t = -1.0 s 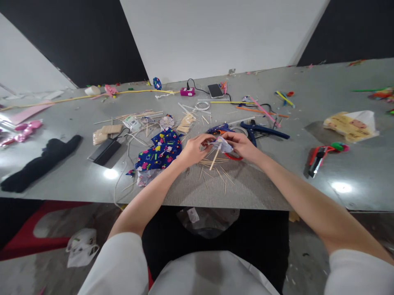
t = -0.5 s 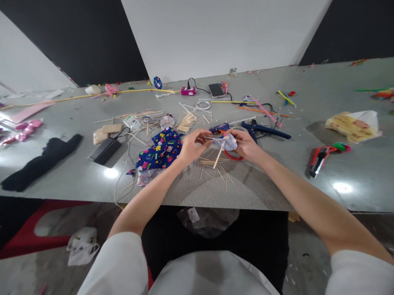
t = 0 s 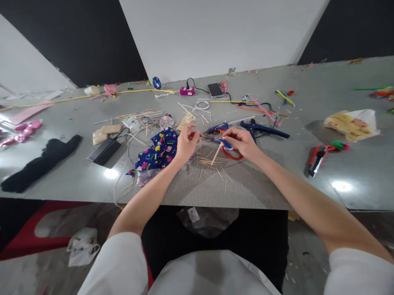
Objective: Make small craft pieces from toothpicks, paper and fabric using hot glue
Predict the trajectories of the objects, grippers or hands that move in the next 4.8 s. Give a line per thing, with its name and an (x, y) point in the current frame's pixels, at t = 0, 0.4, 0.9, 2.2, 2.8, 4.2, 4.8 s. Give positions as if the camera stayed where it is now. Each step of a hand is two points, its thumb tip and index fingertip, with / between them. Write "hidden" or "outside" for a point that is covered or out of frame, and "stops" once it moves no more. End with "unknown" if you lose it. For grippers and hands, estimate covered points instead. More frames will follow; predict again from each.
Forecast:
small fabric parasol on a wooden stick: (222, 144) (223, 141) (223, 139) (217, 142) (213, 147) stops
left hand: (200, 132)/(197, 128) (200, 132)/(197, 129) (199, 132)/(198, 130) (212, 140)/(213, 136) (211, 139)/(208, 141) (211, 149)/(211, 147) (210, 149)/(211, 149)

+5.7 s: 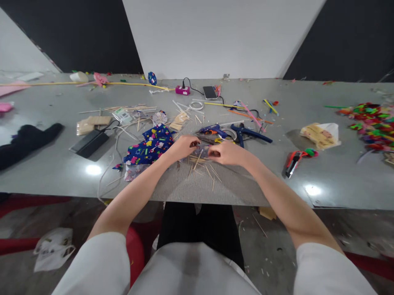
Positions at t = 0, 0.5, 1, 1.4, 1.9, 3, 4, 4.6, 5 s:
small fabric parasol on a wooden stick: (202, 150) (202, 150) (202, 149) (199, 142) stops
left hand: (197, 147)/(200, 145) (197, 145)/(201, 145) (197, 145)/(199, 145) (194, 139)/(195, 138) (197, 143)/(195, 141) (197, 144)/(196, 143) (193, 147)/(199, 144) stops
right hand: (209, 158)/(211, 158) (213, 160)/(213, 161) (211, 160)/(212, 158) (211, 161)/(212, 161) (211, 152)/(211, 153) (209, 149)/(207, 149) (204, 140)/(202, 142) stops

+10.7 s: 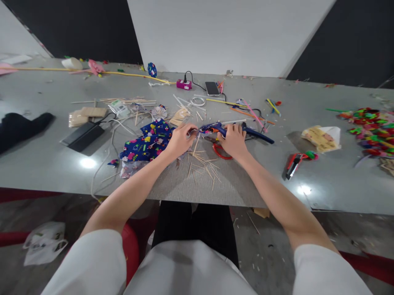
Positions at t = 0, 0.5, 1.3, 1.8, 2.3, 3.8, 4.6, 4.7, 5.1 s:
small fabric parasol on a wooden stick: (197, 134) (194, 134) (191, 134) (192, 135) (193, 133) (190, 124) stops
blue hot glue gun with orange trigger: (217, 128) (225, 117) (223, 118) (219, 122) (220, 122) (223, 122) stops
left hand: (195, 133)/(198, 132) (191, 132)/(192, 131) (193, 140)/(189, 142) (194, 141)/(190, 143) (190, 140)/(189, 140) (191, 132)/(194, 130) (195, 130)/(197, 135) stops
right hand: (219, 132)/(223, 130) (230, 123)/(229, 127) (225, 127)/(226, 125) (213, 133)/(221, 129) stops

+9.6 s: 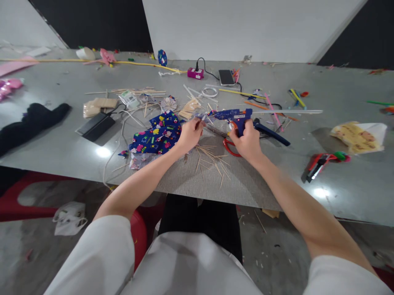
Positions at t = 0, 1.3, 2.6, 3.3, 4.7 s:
small fabric parasol on a wooden stick: (201, 118) (199, 115) (197, 114) (199, 114) (214, 127)
left hand: (201, 123)/(204, 127) (199, 121)/(203, 126) (196, 120)/(200, 124) (198, 119)/(201, 124) (216, 125)/(212, 137)

